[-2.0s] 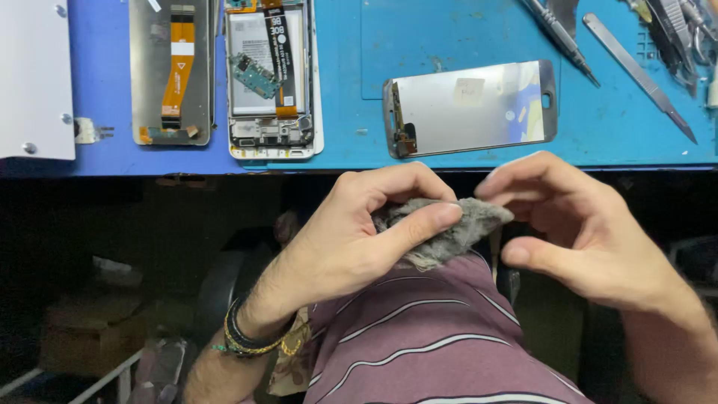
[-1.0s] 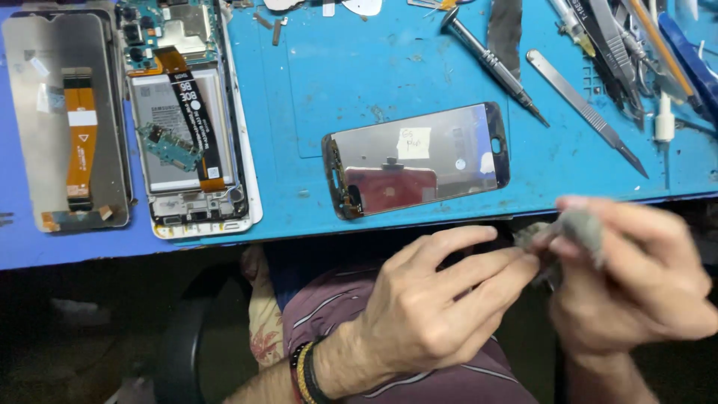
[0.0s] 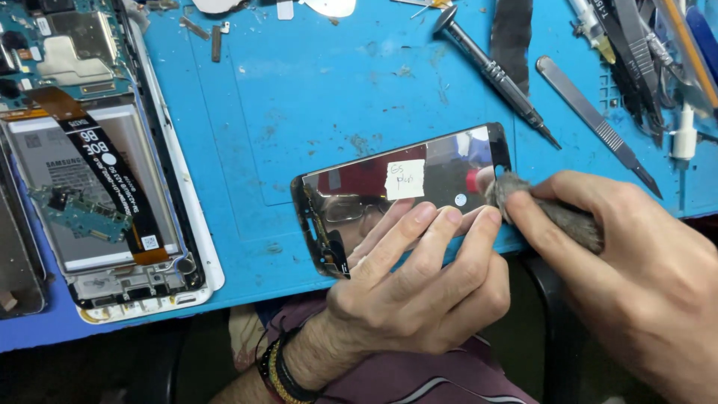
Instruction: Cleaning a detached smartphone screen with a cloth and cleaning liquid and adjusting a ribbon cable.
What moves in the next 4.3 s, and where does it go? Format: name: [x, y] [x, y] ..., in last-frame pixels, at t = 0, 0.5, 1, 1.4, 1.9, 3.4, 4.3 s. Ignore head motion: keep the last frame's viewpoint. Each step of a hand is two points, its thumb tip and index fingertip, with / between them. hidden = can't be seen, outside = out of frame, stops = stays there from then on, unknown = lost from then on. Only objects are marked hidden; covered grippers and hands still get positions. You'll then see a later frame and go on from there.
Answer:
detached phone screen with white paper label: [402, 195] [405, 195] [406, 198] [411, 201] [412, 207] [415, 217] [415, 227]
gray cleaning cloth: [550, 213] [549, 205] [549, 204] [565, 245] [547, 179] [573, 275] [641, 279]
left hand: [488, 225]/[489, 244] [490, 237]/[498, 245] [492, 248]/[495, 259] [492, 249]/[494, 260] [492, 256]/[497, 264] [493, 259]/[493, 272] [506, 299]/[520, 312]
right hand: [548, 253]/[512, 203] [540, 233]/[517, 187] [538, 224]/[519, 180] [576, 290]/[531, 233] [544, 199]/[525, 156] [583, 313]/[536, 254] [618, 315]/[578, 258]

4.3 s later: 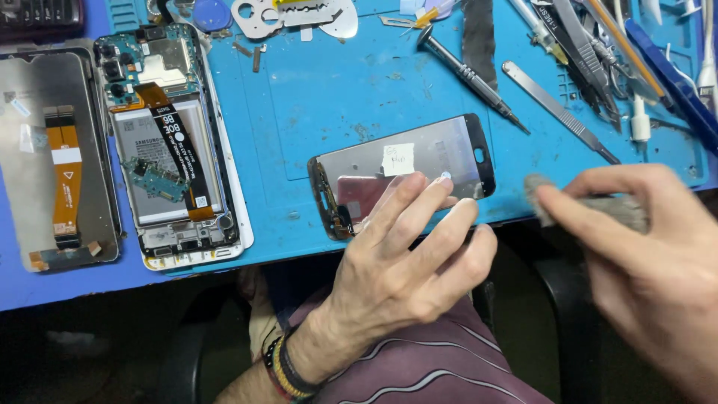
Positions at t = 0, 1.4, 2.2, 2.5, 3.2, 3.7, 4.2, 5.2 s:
detached phone screen with white paper label: [399, 172] [470, 97] [354, 117] [360, 121] [380, 143] [335, 123] [406, 180] [416, 171]
gray cleaning cloth: [595, 210] [573, 241] [464, 223] [468, 231] [491, 185] [463, 204] [507, 124] [528, 116]
left hand: [478, 229]/[485, 228] [380, 274]/[259, 176] [385, 143]/[354, 80] [398, 150]/[362, 82] [416, 173]/[386, 120] [373, 149]/[340, 97] [446, 215]/[416, 133] [452, 208]/[429, 123]
right hand: [587, 250]/[539, 196] [607, 137]/[603, 130] [485, 216]/[484, 197] [459, 218]/[470, 215] [461, 184]/[471, 183] [436, 213]/[446, 220] [486, 120]/[493, 119] [499, 116]/[510, 118]

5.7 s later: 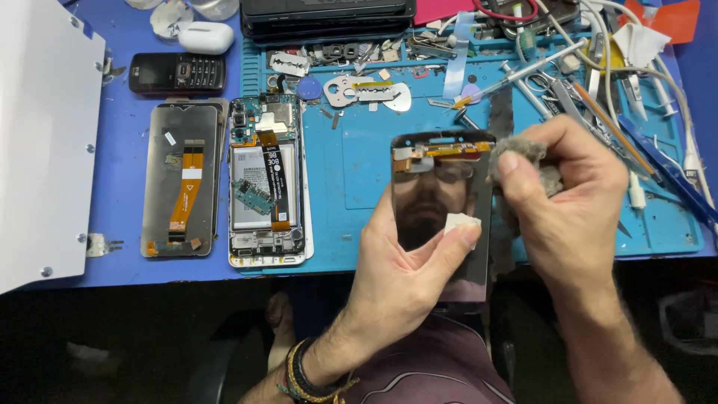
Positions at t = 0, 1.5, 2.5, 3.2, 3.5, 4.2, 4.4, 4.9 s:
detached phone screen with white paper label: [441, 213] [387, 166] [411, 184] [487, 252] [461, 229] [443, 231] [458, 233] [453, 233]
gray cleaning cloth: [527, 166] [493, 256] [518, 224] [543, 145] [562, 176] [571, 171] [532, 168] [517, 166]
left hand: [469, 235]/[453, 183] [420, 188]/[391, 142] [422, 195]/[426, 211] [498, 233]/[507, 217] [469, 205]/[475, 181] [447, 200]/[450, 163] [467, 202]/[460, 165] [460, 199]/[441, 164]
right hand: [506, 163]/[514, 164] [466, 262]/[473, 262] [528, 207]/[535, 212] [511, 161]/[508, 146] [562, 169]/[567, 147] [559, 157]/[578, 135] [524, 173]/[533, 154] [533, 180]/[525, 155]

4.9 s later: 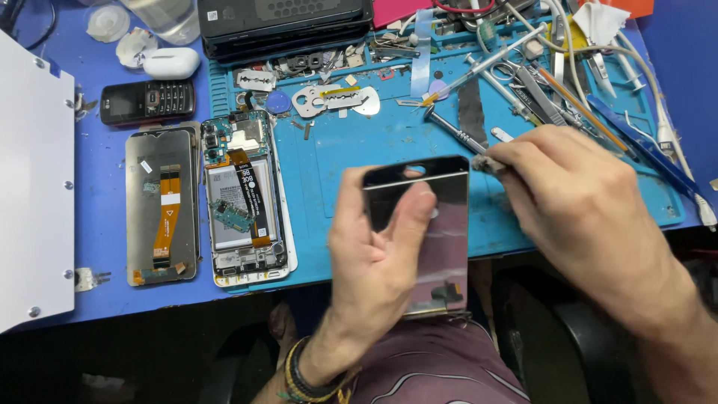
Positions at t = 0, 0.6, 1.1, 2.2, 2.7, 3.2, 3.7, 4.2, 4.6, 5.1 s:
detached phone screen with white paper label: [430, 239] [437, 232] [436, 232] [431, 229] [410, 223] [413, 222] [401, 216] [389, 206] [419, 241] [419, 239]
gray cleaning cloth: [489, 165] [510, 166] [509, 179] [501, 192] [484, 207] [484, 199] [470, 200] [468, 210] [472, 171] [480, 178]
left hand: [432, 206]/[411, 173] [441, 198]/[422, 164] [439, 199]/[417, 170] [426, 191]/[408, 173] [394, 182]/[377, 167] [400, 179]/[381, 167] [380, 174]/[363, 164] [366, 163]/[346, 147] [405, 200]/[386, 183] [415, 201]/[391, 186]
right hand: [507, 177]/[496, 154] [493, 170]/[495, 148] [483, 183]/[489, 171] [473, 196]/[482, 185] [454, 212]/[461, 205] [454, 203]/[459, 197] [442, 206]/[448, 199] [439, 219]/[440, 207] [441, 178]/[446, 167] [452, 177]/[460, 169]

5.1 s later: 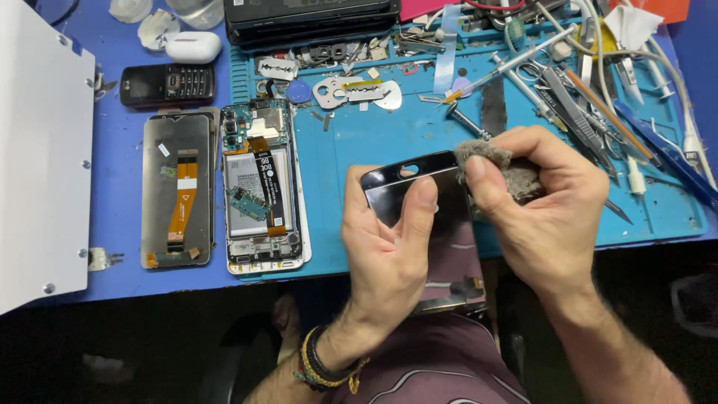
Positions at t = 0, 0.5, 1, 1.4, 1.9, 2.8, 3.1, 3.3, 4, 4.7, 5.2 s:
detached phone screen with white paper label: [438, 233] [408, 206] [432, 222] [407, 205] [427, 221] [368, 181] [384, 187] [405, 199] [407, 216] [353, 177] [404, 207]
gray cleaning cloth: [503, 174] [505, 227] [502, 189] [490, 219] [498, 182] [485, 228] [486, 215] [487, 190] [465, 171] [500, 223] [484, 187]
left hand: [435, 194]/[411, 178] [388, 157]/[373, 133] [418, 180]/[398, 168] [384, 161]/[368, 152] [411, 176]/[387, 160] [340, 135]/[325, 119] [359, 141]/[339, 127] [380, 150]/[367, 140] [380, 172]/[363, 161] [309, 134]/[290, 113] [380, 164]/[363, 160]
right hand: [473, 172]/[482, 164] [478, 234]/[484, 226] [468, 192]/[479, 183] [458, 225]/[464, 217] [465, 187]/[471, 174] [454, 237]/[458, 227] [454, 223]/[456, 211] [452, 196]/[454, 184] [435, 179]/[439, 166] [482, 225]/[485, 215] [452, 191]/[455, 180]

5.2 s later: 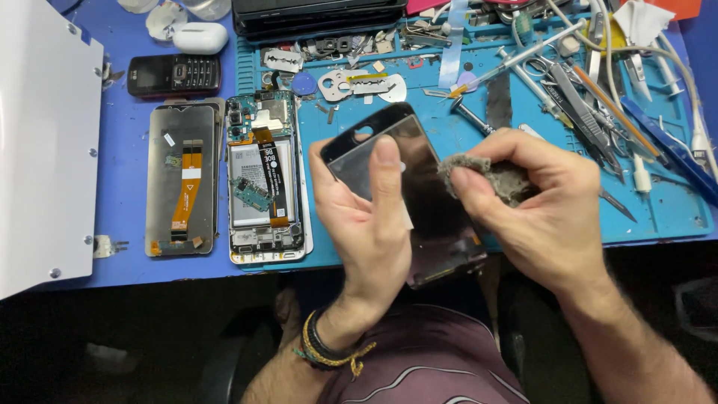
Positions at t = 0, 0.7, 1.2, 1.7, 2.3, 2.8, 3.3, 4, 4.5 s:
detached phone screen with white paper label: [413, 196] [401, 157] [500, 298] [433, 301] [413, 218] [404, 201] [404, 200] [407, 207] [402, 207]
gray cleaning cloth: [491, 180] [504, 214] [542, 189] [502, 195] [521, 202] [461, 172] [454, 165] [421, 167] [423, 168]
left hand: [391, 152]/[374, 148] [344, 148]/[322, 128] [452, 316]/[501, 275] [422, 296]/[434, 299] [444, 274]/[384, 201] [452, 226]/[393, 156] [431, 231]/[399, 177] [417, 221]/[399, 189] [410, 219]/[397, 188]
right hand: [459, 183]/[463, 172] [498, 201]/[499, 187] [514, 212]/[508, 194] [497, 175]/[486, 160] [511, 182]/[512, 168] [459, 173]/[443, 153] [457, 196]/[419, 172] [428, 193]/[392, 181] [437, 191]/[395, 183]

